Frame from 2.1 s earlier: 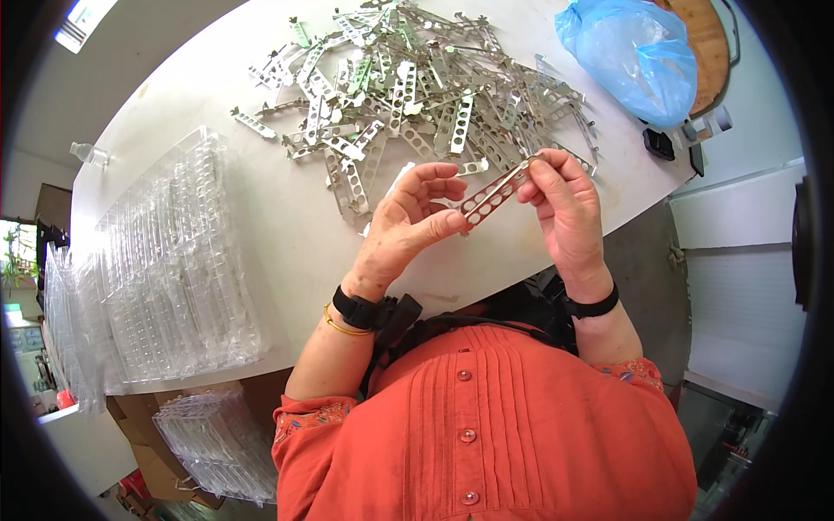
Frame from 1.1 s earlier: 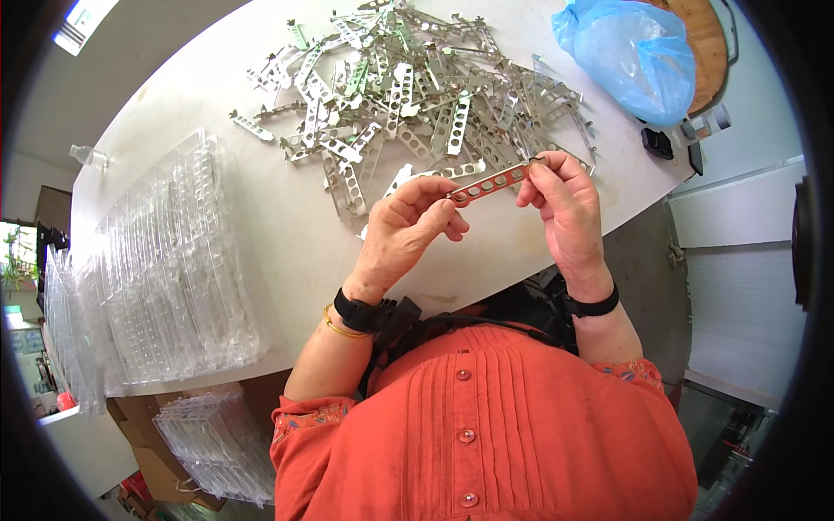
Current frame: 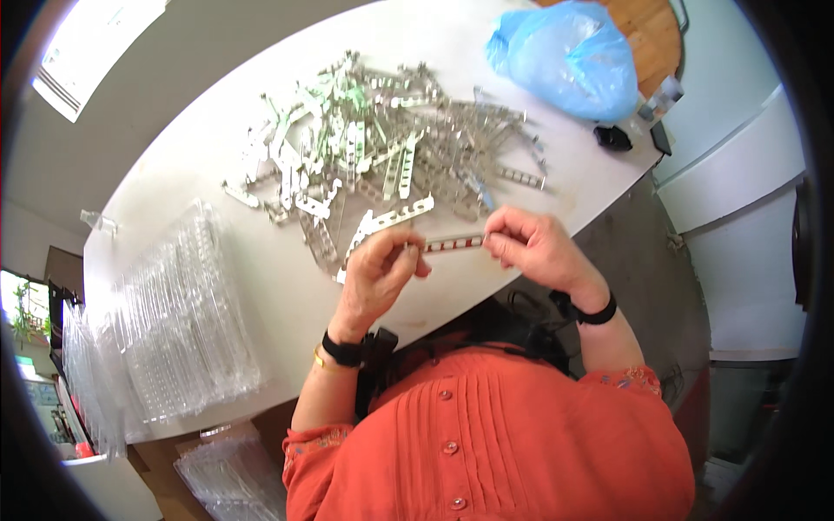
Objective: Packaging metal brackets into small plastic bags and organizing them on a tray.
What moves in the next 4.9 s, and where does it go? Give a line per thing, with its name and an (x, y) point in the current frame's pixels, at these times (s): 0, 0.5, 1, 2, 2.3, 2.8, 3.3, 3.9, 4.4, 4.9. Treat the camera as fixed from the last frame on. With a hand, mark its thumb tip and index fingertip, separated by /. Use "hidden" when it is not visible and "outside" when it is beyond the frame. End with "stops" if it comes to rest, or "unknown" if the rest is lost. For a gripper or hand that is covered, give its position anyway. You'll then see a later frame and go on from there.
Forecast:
pair of perforated metal brackets: (455, 244) (456, 270) (475, 274) (459, 249) (426, 232) (409, 227) (412, 233) (401, 231) stops
left hand: (412, 250)/(419, 246) (410, 285)/(419, 273) (452, 286)/(446, 279) (440, 277)/(441, 273) (421, 252)/(428, 259) (406, 245)/(416, 255) (408, 246)/(418, 257) (401, 242)/(411, 255) stops
right hand: (490, 243)/(493, 243) (498, 265)/(498, 261) (504, 269)/(502, 263) (499, 234)/(499, 228) (548, 127)/(548, 120) (568, 93)/(572, 79) (573, 104)/(566, 95) (568, 81)/(574, 80) (582, 73)/(578, 74) (580, 59)/(575, 58)

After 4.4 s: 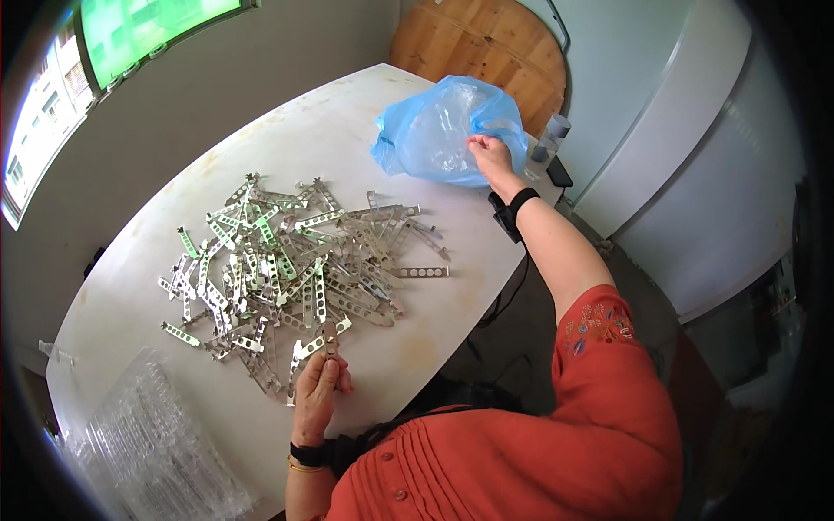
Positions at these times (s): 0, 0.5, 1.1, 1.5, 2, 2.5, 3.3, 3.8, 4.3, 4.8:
pair of perforated metal brackets: (331, 348) (331, 346) (329, 349) (324, 345) (303, 351) (316, 354) (352, 364) (340, 352) stops
small clear plastic bag: (459, 141) (447, 133) (365, 315) (368, 338) (352, 325) (367, 333) (402, 288) (384, 290) (378, 300) (384, 312)
left hand: (333, 360)/(345, 367) (332, 359)/(345, 364) (327, 358)/(346, 361) (322, 355)/(340, 351) (299, 352)/(316, 348) (314, 357)/(331, 360) (348, 367)/(365, 374) (338, 361)/(358, 356) (334, 359)/(352, 361) (334, 360)/(351, 364)
right hand: (471, 143)/(469, 144) (464, 137)/(460, 136) (419, 314)/(406, 318) (410, 339)/(391, 328) (411, 325)/(409, 323) (422, 339)/(424, 335) (418, 276)/(413, 275) (403, 288)/(399, 284) (397, 304)/(391, 297) (429, 277)/(426, 279)

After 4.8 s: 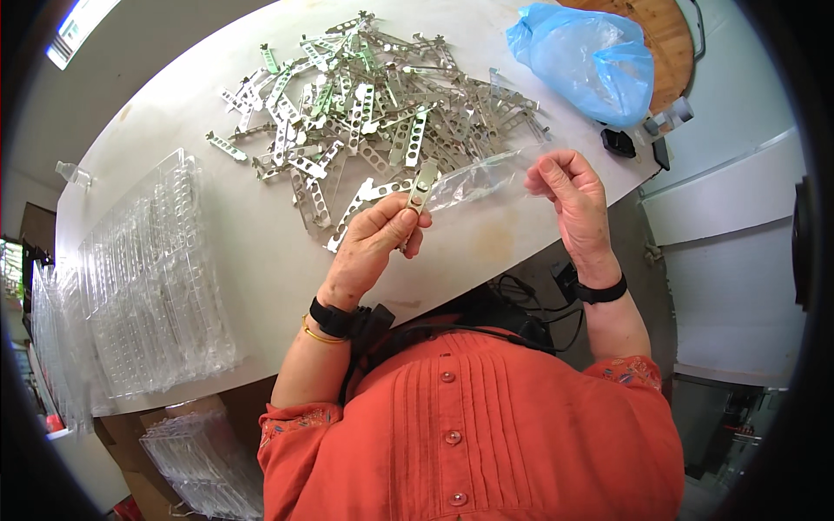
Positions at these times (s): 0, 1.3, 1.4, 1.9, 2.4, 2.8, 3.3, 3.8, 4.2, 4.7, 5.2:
pair of perforated metal brackets: (417, 199) (422, 210) (424, 210) (443, 223) (444, 221) (428, 205) (442, 205) (449, 210) (450, 207) (453, 212) (453, 214)
small clear plastic bag: (485, 180) (516, 160) (514, 162) (495, 189) (481, 204) (474, 165) (479, 169) (486, 164) (487, 167) (489, 186) (484, 185)
left hand: (411, 211)/(426, 223) (416, 219)/(427, 236) (418, 221)/(429, 238) (432, 236)/(439, 252) (435, 233)/(444, 244) (422, 220)/(435, 229) (431, 223)/(441, 228) (436, 225)/(439, 228) (436, 229)/(437, 234) (441, 233)/(435, 227) (438, 231)/(434, 220)
right hand: (550, 162)/(542, 165) (600, 144)/(585, 143) (599, 142)/(583, 142) (568, 148)/(555, 154) (520, 153)/(510, 163) (552, 136)/(527, 137) (465, 200)/(455, 190) (461, 193)/(458, 191) (457, 200)/(455, 194) (438, 229)/(439, 230) (443, 234)/(443, 227)

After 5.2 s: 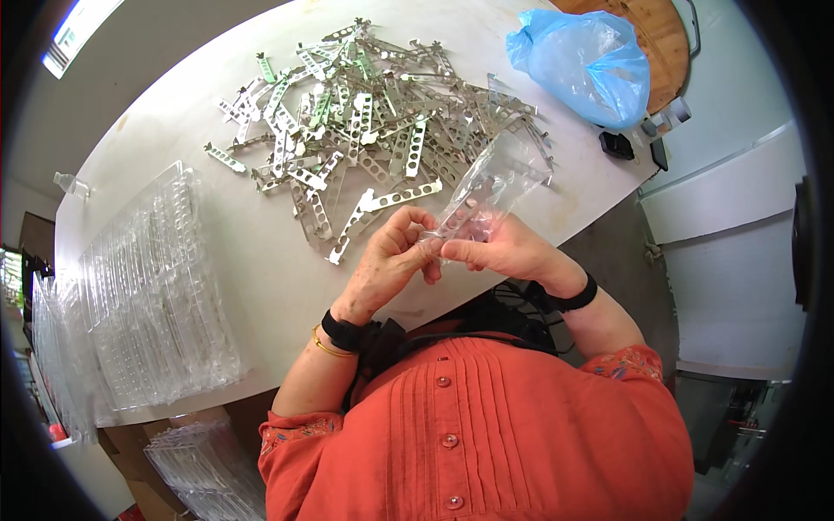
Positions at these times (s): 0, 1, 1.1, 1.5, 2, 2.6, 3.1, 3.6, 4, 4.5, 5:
pair of perforated metal brackets: (455, 224) (458, 222) (459, 222) (461, 216) (462, 216) (460, 217) (465, 221) (467, 222) (464, 224) (474, 220) (472, 224)
small clear plastic bag: (485, 194) (474, 211) (474, 211) (464, 209) (464, 209) (465, 212) (466, 216) (467, 219) (466, 222) stops
left hand: (440, 242)/(435, 230) (438, 245)/(446, 221) (438, 245)/(446, 223) (435, 243)/(439, 226) (433, 243)/(437, 229) (434, 242)/(438, 226) (437, 246)/(440, 231) (436, 246)/(441, 237) (437, 242)/(440, 233) (426, 226)/(442, 221) (424, 224)/(442, 223)
right hand: (446, 245)/(445, 236) (440, 265)/(424, 248) (441, 270)/(428, 258) (482, 222)/(475, 208) (503, 199)/(493, 191) (506, 198)/(498, 195) (500, 204)/(492, 189) (493, 212)/(486, 202) (494, 205)/(489, 201) (505, 200)/(500, 200) (510, 197)/(503, 201)

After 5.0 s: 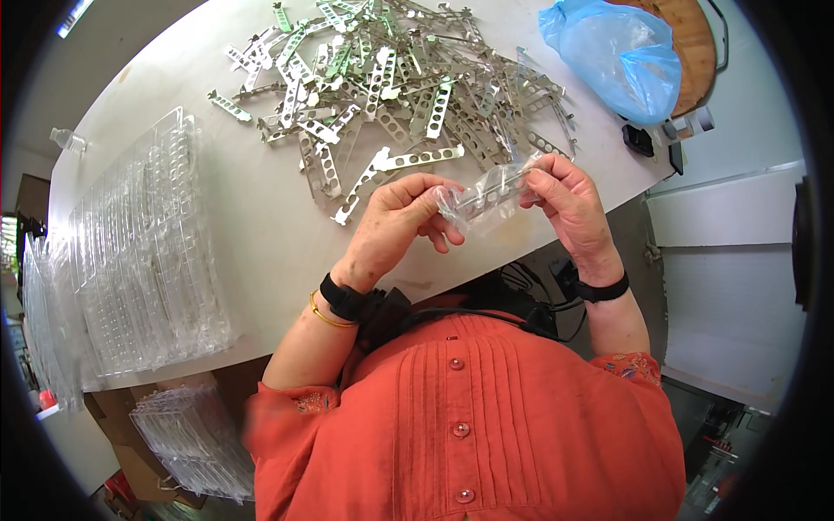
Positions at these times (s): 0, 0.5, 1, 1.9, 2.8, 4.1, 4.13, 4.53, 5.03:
pair of perforated metal brackets: (493, 195) (494, 198) (507, 172) (495, 170) (499, 173) (478, 202) (478, 202) (468, 189) (476, 200)
small clear plastic bag: (485, 198) (488, 202) (487, 174) (486, 172) (491, 167) (479, 198) (480, 198) (474, 181) (482, 194)
left hand: (442, 190)/(460, 191) (451, 204)/(457, 198) (431, 186)/(431, 180) (435, 184)/(434, 184) (430, 180)/(427, 186) (463, 221)/(462, 208) (463, 220)/(462, 208) (454, 207)/(460, 202) (461, 217)/(457, 215)
right hand: (536, 173)/(527, 175) (535, 171)/(526, 173) (552, 163)/(546, 162) (537, 168)/(534, 165) (551, 164)/(547, 164) (504, 192)/(503, 179) (505, 192)/(503, 178) (510, 193)/(506, 177) (505, 196)/(500, 184)

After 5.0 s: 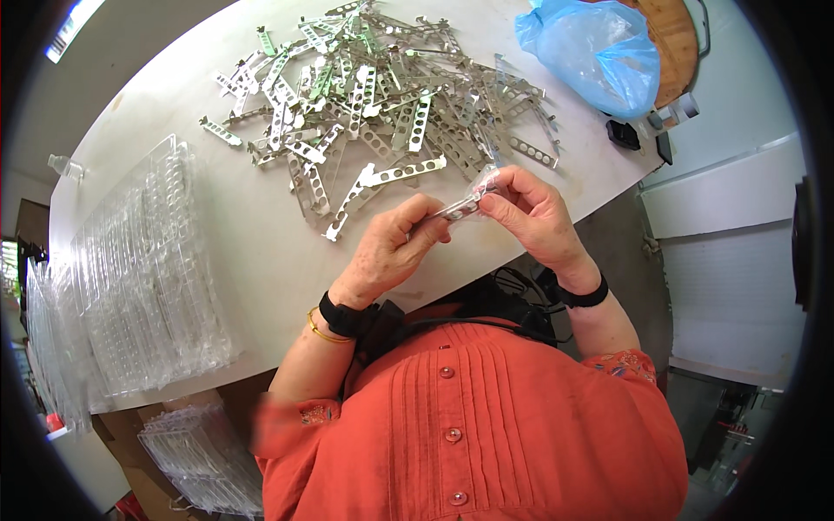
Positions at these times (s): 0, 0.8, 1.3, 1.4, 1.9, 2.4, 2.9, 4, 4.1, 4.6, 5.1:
pair of perforated metal brackets: (460, 208) (464, 219) (465, 216) (464, 216) (462, 206) (458, 194) (455, 190) (471, 196) (471, 193) (479, 196) (472, 208)
small clear plastic bag: (465, 202) (465, 213) (466, 204) (465, 204) (466, 199) (460, 185) (458, 181) (471, 193) (471, 191) (467, 190) (462, 199)
left hand: (446, 226)/(443, 224) (439, 215)/(446, 223) (430, 207)/(433, 207) (434, 206)/(435, 203) (450, 234)/(444, 225) (440, 217)/(439, 221) (433, 213)/(435, 219) (443, 214)/(434, 197) (441, 211)/(434, 196) (404, 188)/(410, 195) (429, 203)/(419, 178)
right hand: (487, 202)/(481, 191) (496, 198)/(490, 186) (498, 192)/(494, 186) (498, 190)/(494, 185) (494, 188)/(490, 180) (497, 181)/(491, 175) (500, 185)/(497, 181) (504, 184)/(499, 175) (506, 183)/(502, 173) (512, 183)/(508, 175) (502, 198)/(497, 187)

